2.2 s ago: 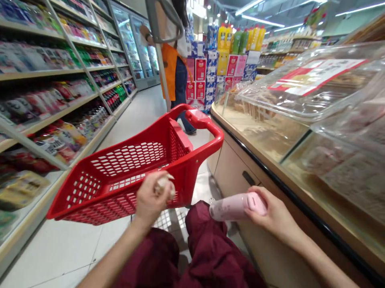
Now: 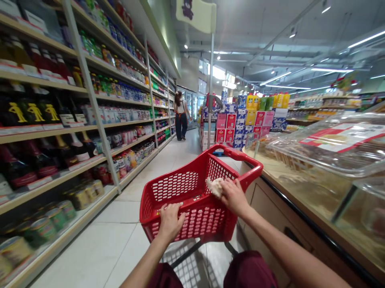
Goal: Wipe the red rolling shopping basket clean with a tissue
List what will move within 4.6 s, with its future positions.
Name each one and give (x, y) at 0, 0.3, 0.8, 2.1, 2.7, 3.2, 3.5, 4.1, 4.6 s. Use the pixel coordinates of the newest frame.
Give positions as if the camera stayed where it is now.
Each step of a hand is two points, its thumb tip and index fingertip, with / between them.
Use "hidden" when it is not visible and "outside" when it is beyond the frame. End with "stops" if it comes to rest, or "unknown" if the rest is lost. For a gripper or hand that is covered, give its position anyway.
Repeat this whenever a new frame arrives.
red rolling shopping basket: (194, 198) (194, 209) (198, 209) (195, 209) (197, 206) (194, 209) (195, 210) (198, 210) (193, 214)
crumpled white tissue: (215, 187) (217, 206) (243, 197) (232, 198) (245, 190) (205, 202) (201, 206) (182, 209) (185, 213)
left hand: (183, 213)/(184, 207) (177, 218)/(180, 215) (178, 218)/(182, 216) (172, 222)/(177, 215) (171, 222)/(178, 214) (168, 227)/(176, 214) (199, 219)/(201, 200) (169, 222)/(179, 211) (178, 217)/(178, 200)
right hand: (220, 194)/(215, 184) (222, 199)/(216, 199) (243, 192)/(237, 190) (235, 200)/(228, 195) (238, 194)/(232, 189) (204, 209)/(199, 200) (208, 216)/(200, 195) (214, 201)/(210, 198) (210, 205)/(208, 203)

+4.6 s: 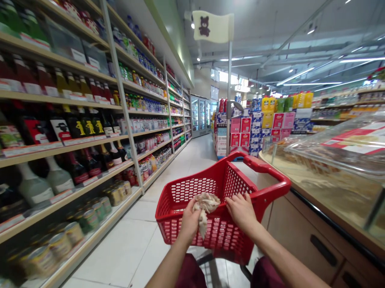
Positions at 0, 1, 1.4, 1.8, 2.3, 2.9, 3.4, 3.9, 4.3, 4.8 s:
crumpled white tissue: (205, 208) (259, 212) (248, 231) (246, 258) (241, 246) (241, 238) (293, 186) (268, 185) (247, 188) (213, 233)
left hand: (200, 210)/(199, 196) (195, 226)/(197, 211) (248, 242)/(243, 226) (245, 237)/(242, 232) (233, 228)/(239, 217) (236, 228)/(235, 225) (210, 220)/(209, 206) (200, 218)/(205, 207) (201, 217)/(207, 205) (183, 221)/(190, 205)
right hand: (228, 203)/(226, 201) (262, 227)/(252, 219) (250, 219)/(245, 213) (243, 205)/(245, 195) (246, 238)/(238, 216) (246, 247)/(242, 242) (284, 204)/(278, 191) (273, 209)/(262, 200) (251, 208)/(242, 200) (210, 235)/(203, 234)

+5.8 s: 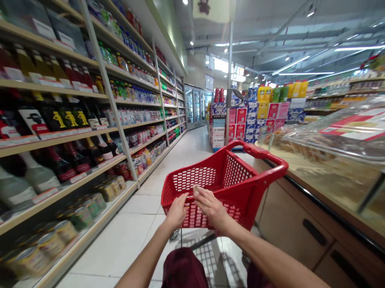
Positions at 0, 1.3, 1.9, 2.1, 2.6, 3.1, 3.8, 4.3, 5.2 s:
red rolling shopping basket: (218, 192) (217, 194) (215, 191) (215, 187) (213, 184) (214, 182) (218, 175) (223, 170) (233, 173)
crumpled white tissue: (197, 190) (242, 200) (251, 194) (271, 163) (264, 160) (242, 164) (219, 173) (222, 185) (248, 190)
left hand: (180, 213)/(187, 197) (211, 207)/(216, 191) (224, 204)/(229, 186) (224, 204)/(230, 185) (227, 199)/(231, 181) (215, 201)/(217, 184) (214, 204)/(213, 186) (217, 209)/(217, 193) (219, 206)/(225, 193)
right hand: (202, 218)/(196, 214) (247, 209)/(239, 203) (261, 203)/(251, 197) (276, 182)/(267, 173) (264, 169)/(255, 166) (250, 171)/(243, 169) (224, 177)/(218, 176) (225, 189)/(219, 187) (245, 200)/(237, 190)

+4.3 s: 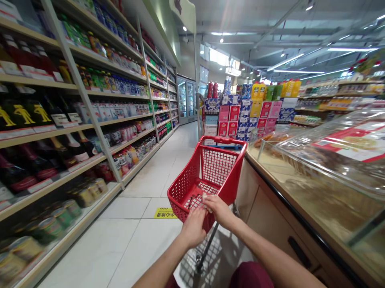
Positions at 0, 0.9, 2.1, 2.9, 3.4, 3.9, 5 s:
red rolling shopping basket: (208, 182) (218, 186) (214, 181) (212, 182) stops
crumpled white tissue: (205, 198) (233, 204) (245, 207) (255, 196) (232, 200) (220, 199) (217, 200)
left hand: (198, 227)/(200, 206) (201, 223)/(209, 206) (213, 228)/(218, 208) (211, 232)/(218, 211) (208, 232)/(216, 212) (201, 230)/(206, 208) (198, 231)/(206, 210)
right hand: (208, 204)/(202, 201) (230, 215)/(222, 204) (249, 223)/(240, 213) (255, 213)/(249, 200) (236, 211)/(228, 201) (230, 213)/(221, 203) (227, 215)/(217, 206)

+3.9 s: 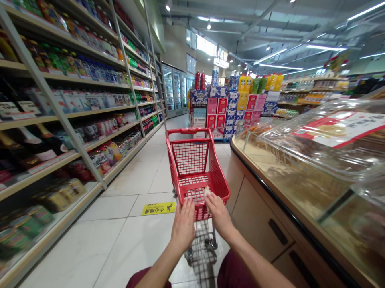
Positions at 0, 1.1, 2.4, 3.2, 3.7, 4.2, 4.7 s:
crumpled white tissue: (207, 192) (204, 193) (207, 194) (199, 195) (226, 192) (204, 196) (212, 191)
right hand: (217, 205)/(208, 196) (213, 207)/(204, 199) (214, 208)/(206, 198) (211, 211)/(201, 201) (222, 205)/(214, 194) (212, 210)/(204, 201) (216, 209)/(208, 198)

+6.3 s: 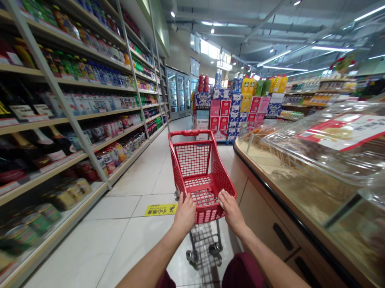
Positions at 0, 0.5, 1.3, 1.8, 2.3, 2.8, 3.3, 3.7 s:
red rolling shopping basket: (200, 178) (193, 180) (181, 188) (180, 189) (184, 190) (184, 188) (190, 180) (194, 175)
crumpled white tissue: (221, 197) (235, 194) (230, 186) (192, 183) (154, 181) (164, 181) (182, 174) (179, 169)
left hand: (192, 208)/(194, 206) (198, 205)/(201, 190) (187, 206)/(188, 188) (169, 205)/(172, 186) (133, 196)/(135, 177) (142, 198)/(144, 179) (158, 187)/(153, 172) (168, 183)/(162, 168)
right hand: (226, 206)/(217, 197) (240, 203)/(232, 193) (225, 196)/(218, 183) (201, 197)/(193, 184) (161, 193)/(154, 181) (174, 193)/(167, 180) (179, 188)/(177, 178) (169, 181)/(168, 173)

